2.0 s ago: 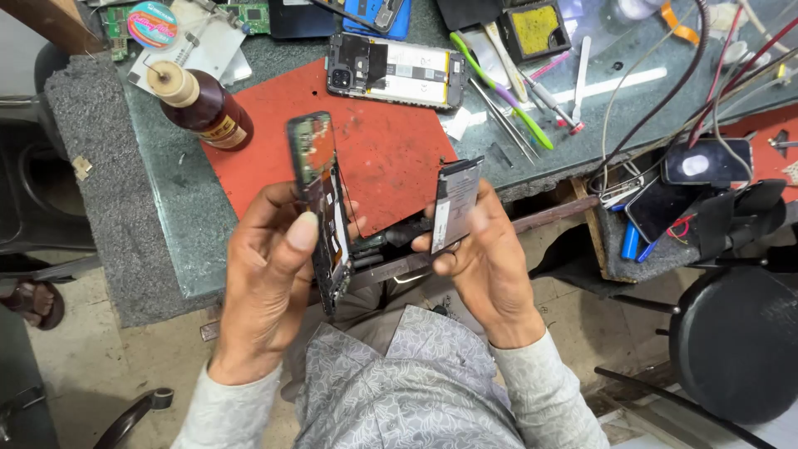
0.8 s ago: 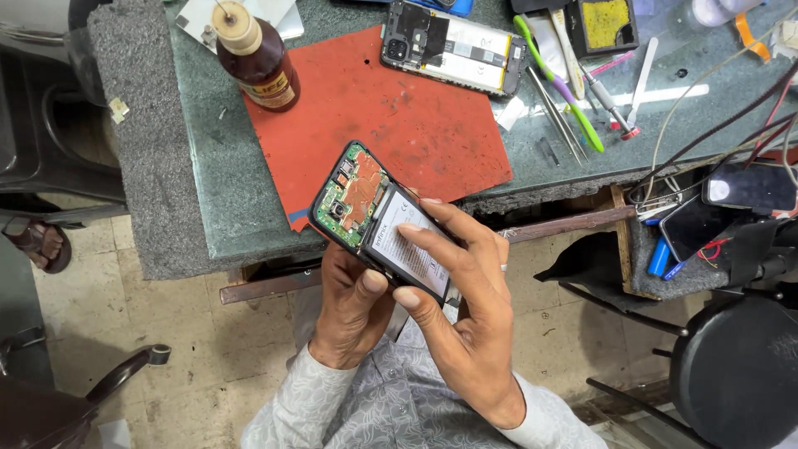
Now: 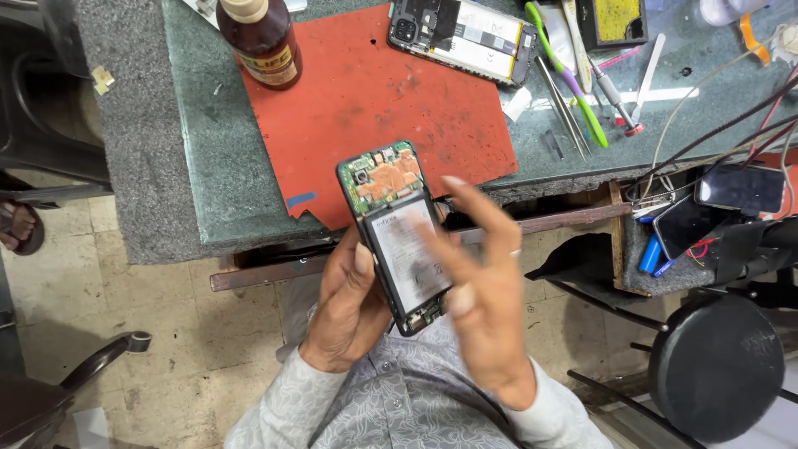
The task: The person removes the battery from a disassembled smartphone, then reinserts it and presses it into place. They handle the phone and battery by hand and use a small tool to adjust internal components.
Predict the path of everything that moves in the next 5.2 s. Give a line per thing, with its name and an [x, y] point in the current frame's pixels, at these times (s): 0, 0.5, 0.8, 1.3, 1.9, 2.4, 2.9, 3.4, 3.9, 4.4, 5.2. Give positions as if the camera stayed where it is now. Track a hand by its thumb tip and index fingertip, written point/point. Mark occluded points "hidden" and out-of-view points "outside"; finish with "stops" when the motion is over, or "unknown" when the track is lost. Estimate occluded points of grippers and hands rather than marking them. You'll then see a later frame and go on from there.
black smartphone with exposed green circuit board: [399, 237] [425, 261] [428, 261] [430, 269] [414, 238] [421, 214] [418, 150] [429, 136] stops
phone battery with grey label: [410, 256] [433, 280] [436, 282] [438, 289] [426, 259] hidden hidden hidden hidden hidden hidden
left hand: [359, 253]/[399, 205] [391, 295]/[424, 233] [400, 295]/[423, 240] [406, 303]/[425, 237] [399, 276]/[399, 193] [443, 265]/[373, 121] [448, 215]/[398, 45] [452, 205]/[428, 36] stops
right hand: [453, 289]/[411, 221] [465, 222]/[448, 198] [464, 222]/[453, 198] [459, 223]/[453, 202] [412, 338]/[444, 232] [429, 282]/[424, 190] [459, 215]/[445, 140] [463, 171]/[463, 131] stops

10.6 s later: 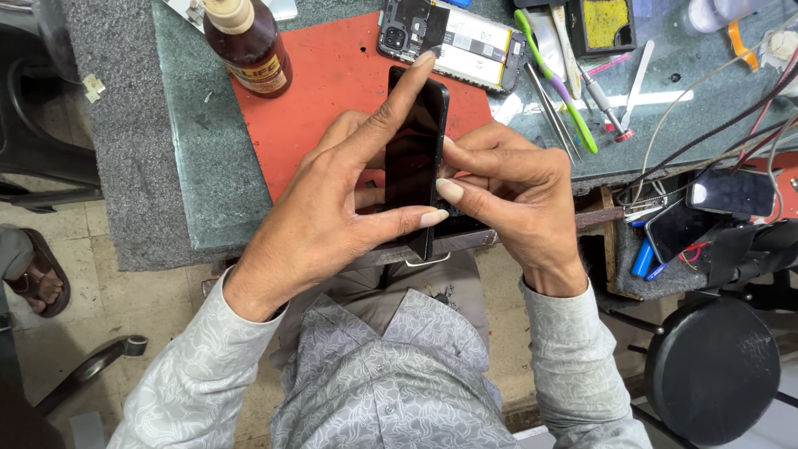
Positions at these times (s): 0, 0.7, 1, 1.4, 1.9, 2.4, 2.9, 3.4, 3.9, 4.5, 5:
black smartphone with exposed green circuit board: [414, 160] [412, 162] [407, 172] [385, 282] [384, 310] [382, 311] [395, 285] [417, 238] stops
phone battery with grey label: hidden hidden hidden [401, 310] [399, 346] [399, 340] hidden hidden hidden hidden hidden
left hand: [445, 227]/[418, 63] [443, 233]/[417, 64] [428, 244]/[399, 71] [379, 341]/[362, 155] [366, 370]/[349, 188] [378, 380]/[344, 221] [398, 359]/[380, 199] [422, 312]/[421, 168] stops
right hand: [448, 190]/[450, 149] [448, 190]/[446, 148] [437, 199]/[438, 151] [396, 285]/[395, 235] [381, 327]/[384, 279] [394, 341]/[386, 313] [427, 316]/[411, 288] [453, 257]/[455, 237] stops

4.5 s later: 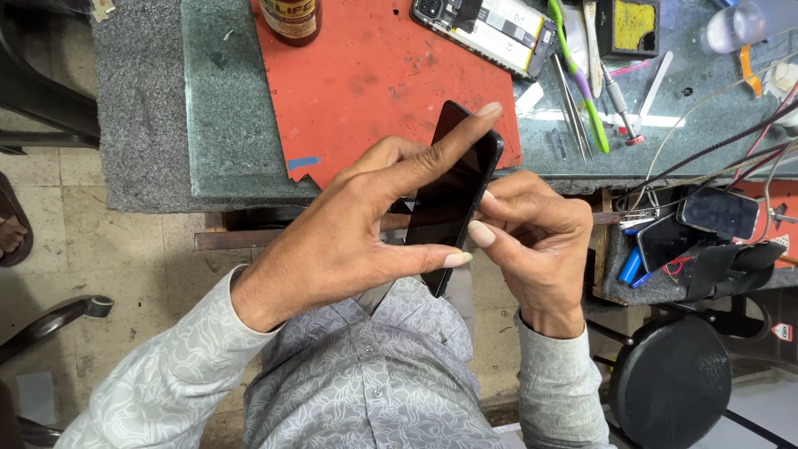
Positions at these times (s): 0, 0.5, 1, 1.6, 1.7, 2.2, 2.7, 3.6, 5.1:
left hand: [461, 266]/[481, 116] [462, 267]/[481, 118] [460, 264]/[482, 130] [464, 264]/[485, 126] [465, 265]/[485, 126] [465, 265]/[485, 127] [462, 261]/[483, 142] [463, 260]/[482, 140] [464, 261]/[483, 148]

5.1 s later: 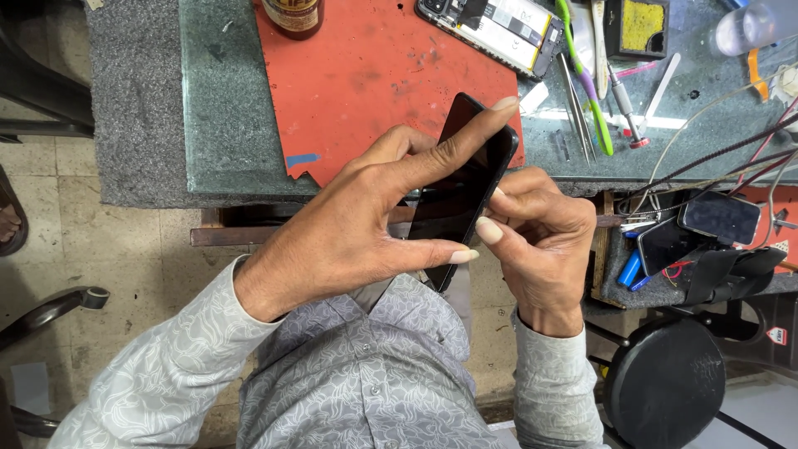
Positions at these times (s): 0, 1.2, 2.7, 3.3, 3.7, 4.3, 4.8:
black smartphone with exposed green circuit board: [460, 191] [461, 192] [456, 194] [466, 186] [482, 156] [443, 242] [452, 266]
phone battery with grey label: hidden hidden hidden hidden hidden [453, 261] [459, 284]
left hand: [468, 262]/[491, 147] [467, 263]/[495, 132] [463, 265]/[489, 139] [477, 253]/[497, 109] [499, 222]/[505, 57] [435, 279]/[424, 146] [443, 303]/[448, 167]
right hand: [483, 228]/[495, 202] [484, 228]/[494, 208] [480, 231]/[491, 206] [489, 222]/[499, 193] [497, 203]/[505, 163] [517, 202]/[514, 185] [480, 216]/[472, 167]

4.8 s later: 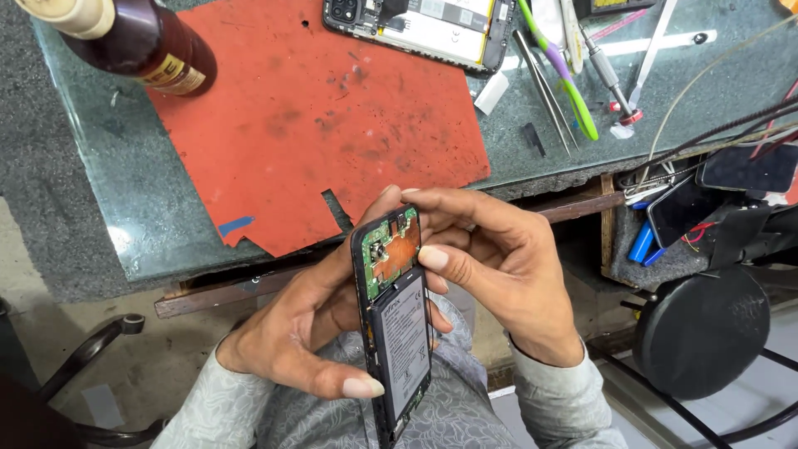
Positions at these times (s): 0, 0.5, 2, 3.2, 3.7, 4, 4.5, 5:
black smartphone with exposed green circuit board: [395, 322] [401, 334] [387, 337] [383, 204] [424, 130] stops
phone battery with grey label: [404, 343] [407, 356] [394, 360] hidden hidden hidden hidden hidden
left hand: [370, 383]/[393, 196] [364, 394]/[407, 212] [356, 390]/[386, 212] [398, 299]/[365, 108] [417, 232]/[424, 38] [419, 230]/[425, 33] [426, 229]/[429, 35] [426, 227]/[431, 57]
right hand: [429, 255]/[419, 195] [429, 269]/[422, 207] [420, 281]/[417, 221] [430, 241]/[431, 219] [461, 192]/[469, 160] stops

